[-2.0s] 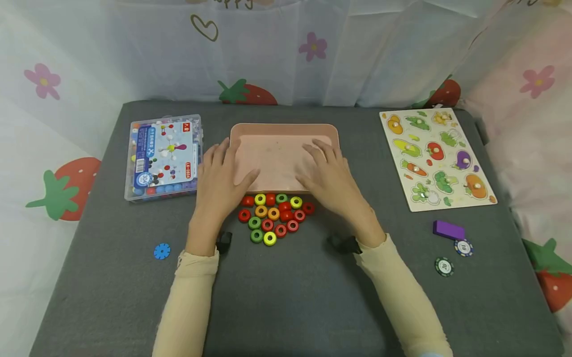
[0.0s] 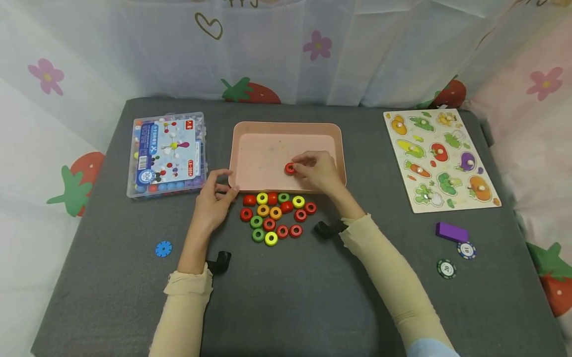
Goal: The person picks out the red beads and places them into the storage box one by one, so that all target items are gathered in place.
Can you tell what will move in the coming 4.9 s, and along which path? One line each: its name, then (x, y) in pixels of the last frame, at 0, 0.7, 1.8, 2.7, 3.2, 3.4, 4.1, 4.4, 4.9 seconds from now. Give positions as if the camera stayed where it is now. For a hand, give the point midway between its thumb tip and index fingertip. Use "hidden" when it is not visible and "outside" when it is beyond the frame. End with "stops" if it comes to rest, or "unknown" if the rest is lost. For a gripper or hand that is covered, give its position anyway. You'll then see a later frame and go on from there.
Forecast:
red bead: (287, 207) (287, 207) (287, 210) (301, 171) stops
right hand: (289, 166) (282, 197) (282, 208) (295, 170) (296, 166) (297, 162) (255, 204) (242, 214) (242, 213)

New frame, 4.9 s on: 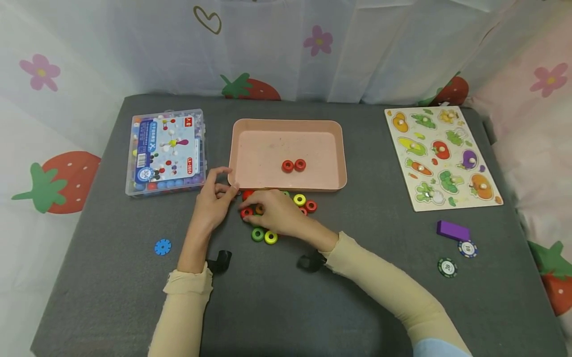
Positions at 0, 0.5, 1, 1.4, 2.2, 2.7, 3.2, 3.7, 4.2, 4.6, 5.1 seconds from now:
red bead: (247, 212) (266, 182) (280, 163) stops
red bead: (248, 194) (248, 194) (248, 194) (248, 194) (248, 194) (252, 207) (251, 210) (268, 176) (281, 177) stops
right hand: (242, 211) (260, 183) (274, 164) (272, 166) (249, 201) (248, 208) (248, 207) (264, 175) (277, 172) (281, 170) (291, 201)

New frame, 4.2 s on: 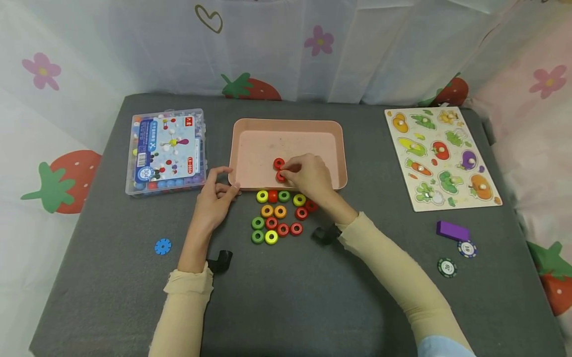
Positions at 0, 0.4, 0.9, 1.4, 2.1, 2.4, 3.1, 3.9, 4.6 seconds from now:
red bead: (311, 206) (311, 206) (312, 206) (314, 206) (316, 207) (315, 198) (307, 171) stops
right hand: (278, 172) (282, 170) (291, 201) (300, 208) (306, 208) (307, 198) (299, 173) (297, 199) (295, 212)

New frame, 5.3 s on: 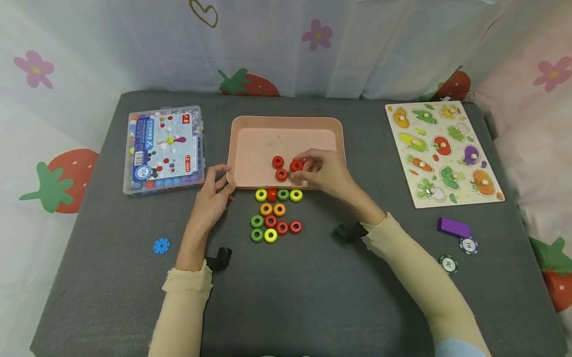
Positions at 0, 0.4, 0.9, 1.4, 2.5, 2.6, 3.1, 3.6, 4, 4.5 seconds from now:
red bead: (272, 195) (272, 195) (272, 195) (272, 195) (277, 180) (282, 172) (290, 159) (287, 165) stops
right hand: (291, 169) (287, 173) (282, 175) (270, 197) (273, 182) (277, 174) (283, 162) (283, 165) (278, 186) (281, 228)

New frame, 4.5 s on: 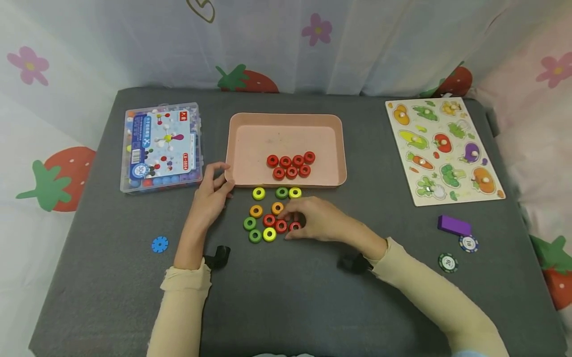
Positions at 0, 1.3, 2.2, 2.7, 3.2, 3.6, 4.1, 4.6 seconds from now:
red bead: (281, 226) (291, 175) (279, 168) (274, 172) stops
red bead: (295, 227) (295, 227) (295, 227) (295, 227) (296, 232) (293, 218) (293, 169) (288, 172)
right hand: (280, 227) (287, 176) (278, 170) (275, 182) (292, 230) (290, 217) (287, 172) (283, 175)

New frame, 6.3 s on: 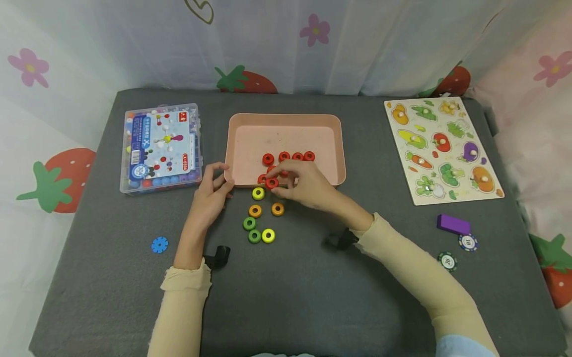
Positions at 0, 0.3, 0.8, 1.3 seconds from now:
red bead: (272, 182) (280, 173) (283, 172) (285, 169)
right hand: (269, 186) (275, 176) (278, 173) (281, 170)

